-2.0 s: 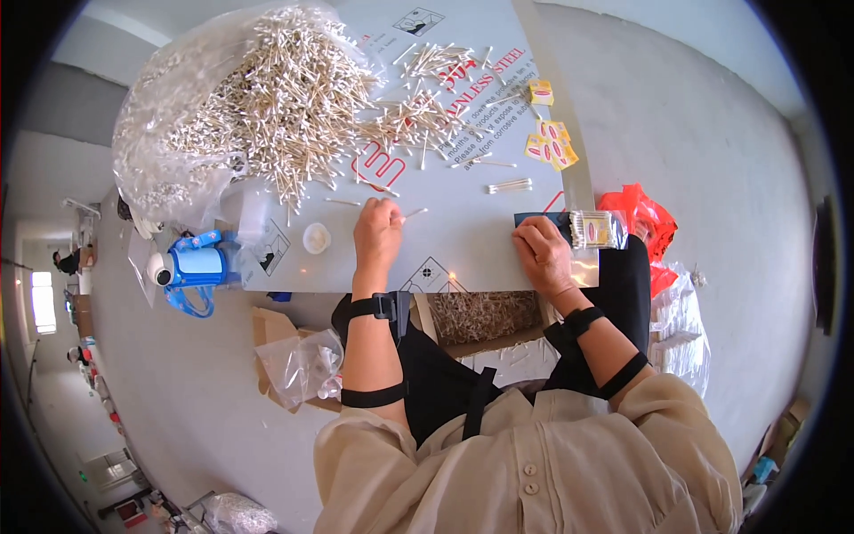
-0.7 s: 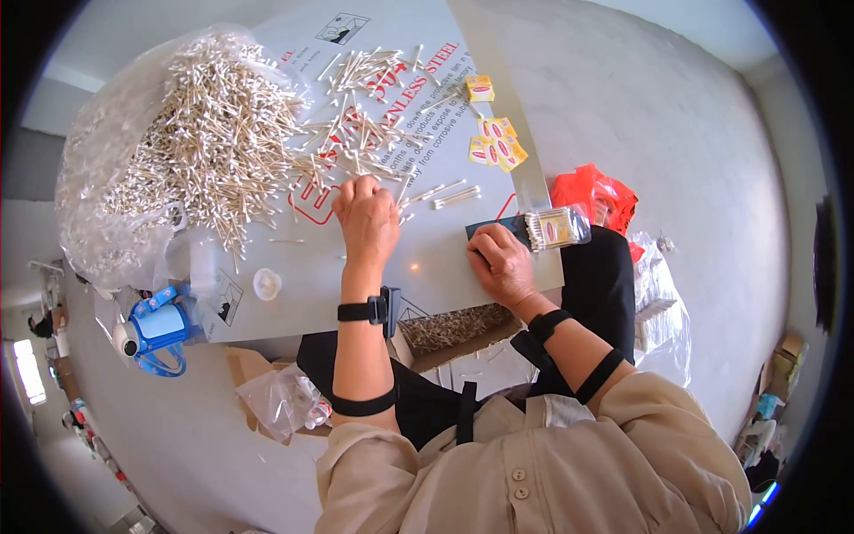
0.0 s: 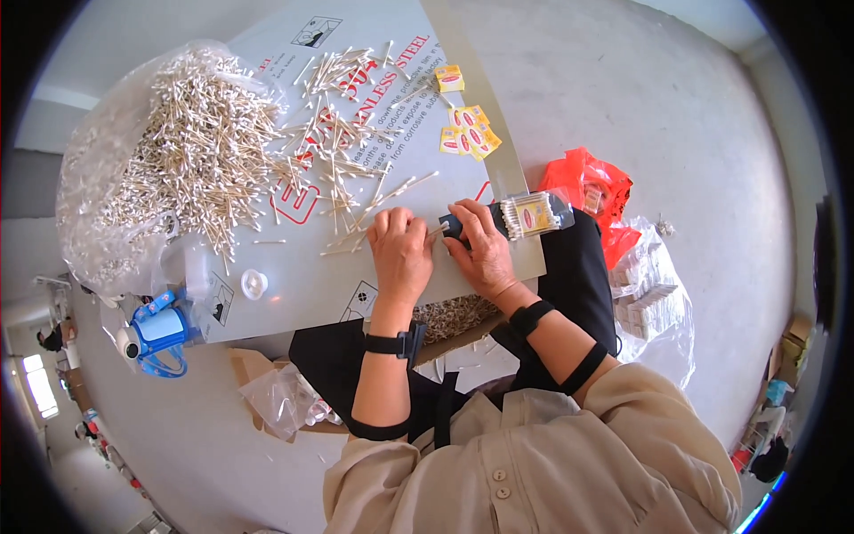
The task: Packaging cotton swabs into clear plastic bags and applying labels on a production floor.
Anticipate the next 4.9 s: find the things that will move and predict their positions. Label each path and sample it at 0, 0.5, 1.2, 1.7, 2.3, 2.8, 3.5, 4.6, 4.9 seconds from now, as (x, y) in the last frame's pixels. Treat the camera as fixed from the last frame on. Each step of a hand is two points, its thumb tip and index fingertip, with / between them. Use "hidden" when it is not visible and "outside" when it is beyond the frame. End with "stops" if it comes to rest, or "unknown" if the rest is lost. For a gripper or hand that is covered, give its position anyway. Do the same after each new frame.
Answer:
small bunch of cotton swabs: (435, 232) (429, 238) (408, 238) (414, 243) (425, 240) (421, 244) (416, 242) (430, 244) (436, 240)
left hand: (424, 237)/(422, 229) (342, 245)/(337, 233) (378, 248)/(377, 236) (384, 254)/(379, 238) (405, 244)/(402, 235) (392, 233)/(390, 229) (401, 243)/(397, 226) (407, 228)/(393, 203) (412, 227)/(401, 208)
right hand: (452, 242)/(457, 213) (438, 200)/(442, 191) (431, 245)/(432, 233) (443, 230)/(441, 226) (444, 200)/(440, 196) (457, 194)/(458, 189) (424, 227)/(422, 222) (445, 225)/(441, 200) (463, 210)/(460, 192)

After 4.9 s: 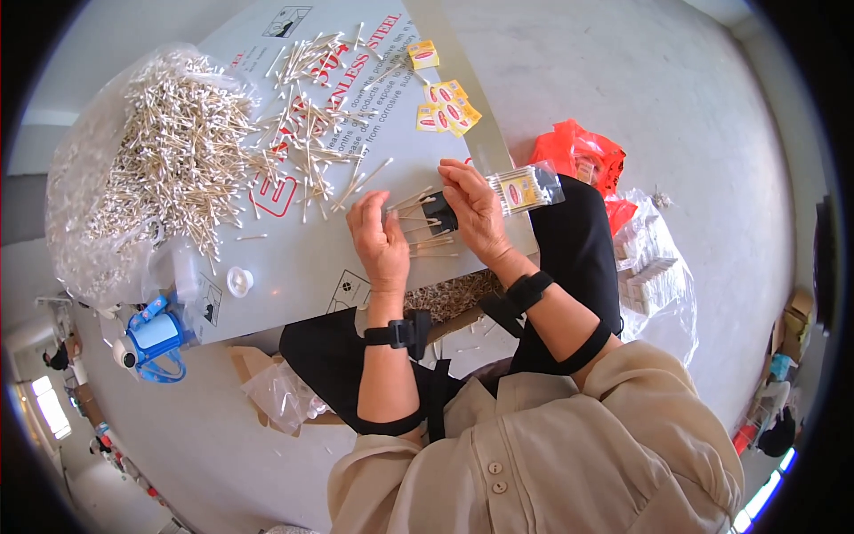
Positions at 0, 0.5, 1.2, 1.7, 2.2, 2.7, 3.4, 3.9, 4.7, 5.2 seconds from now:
left hand: (392, 210)/(380, 192) (404, 217)/(399, 211) (402, 206)/(401, 200) (401, 212)/(382, 186) (354, 182)/(347, 172) (391, 175)/(389, 174) (384, 204)/(379, 180) (372, 213)/(377, 194) (371, 193)/(361, 170) (371, 210)/(374, 186)
right hand: (445, 190)/(440, 172) (445, 191)/(443, 182) (450, 191)/(446, 180) (439, 205)/(434, 178) (449, 190)/(442, 172) (453, 185)/(444, 171) (455, 186)/(445, 170) (419, 217)/(404, 195) (434, 192)/(425, 170) (437, 189)/(428, 169)

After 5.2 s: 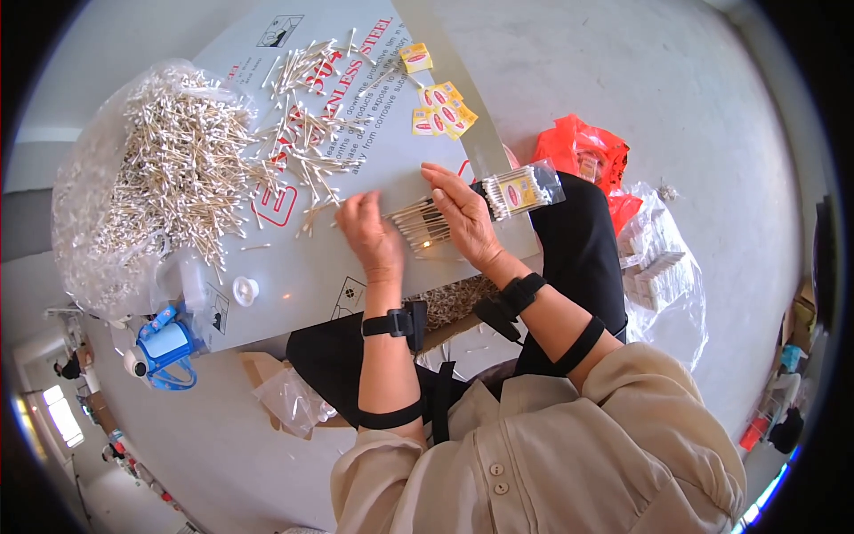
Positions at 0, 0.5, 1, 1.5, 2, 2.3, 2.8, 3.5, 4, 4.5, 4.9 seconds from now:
small bunch of cotton swabs: (420, 223) (424, 224) (432, 220) (432, 222) (436, 218) (437, 219) (431, 223) (426, 232) (437, 227) (432, 220) (430, 221)
left hand: (372, 215)/(374, 192) (360, 221)/(362, 206) (413, 220)/(409, 200) (433, 247)/(418, 221) (442, 242)/(403, 201) (437, 244)/(407, 197) (423, 216)/(384, 181) (396, 219)/(369, 192) (402, 211)/(386, 182) (422, 245)/(422, 236) (422, 244)/(421, 239)
right hand: (436, 193)/(426, 173) (442, 189)/(432, 170) (439, 193)/(427, 174) (451, 193)/(442, 176) (451, 197)/(442, 181) (452, 196)/(441, 180) (442, 184)/(432, 165) (448, 201)/(441, 176) (456, 195)/(449, 173) (454, 240)/(452, 233) (455, 230)/(455, 226)

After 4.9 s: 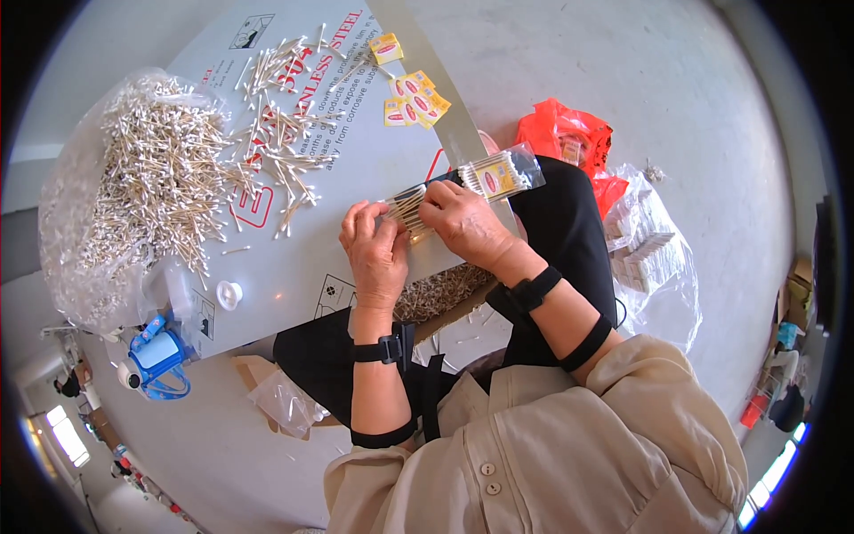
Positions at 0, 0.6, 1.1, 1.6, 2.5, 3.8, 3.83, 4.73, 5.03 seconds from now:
left hand: (402, 236)/(400, 231) (403, 236)/(400, 231) (301, 305)/(297, 293) (290, 313)/(292, 291) (383, 202)/(382, 190) (380, 211)/(379, 211) (380, 211)/(379, 211) (379, 194)/(379, 183) (397, 203)/(394, 186)
right hand: (434, 220)/(433, 216) (434, 218)/(437, 215) (428, 202)/(428, 198) (431, 202)/(432, 197) (426, 191)/(422, 189) (421, 191)/(422, 188) (421, 191)/(423, 188) (431, 184)/(434, 181) (440, 181)/(435, 163)

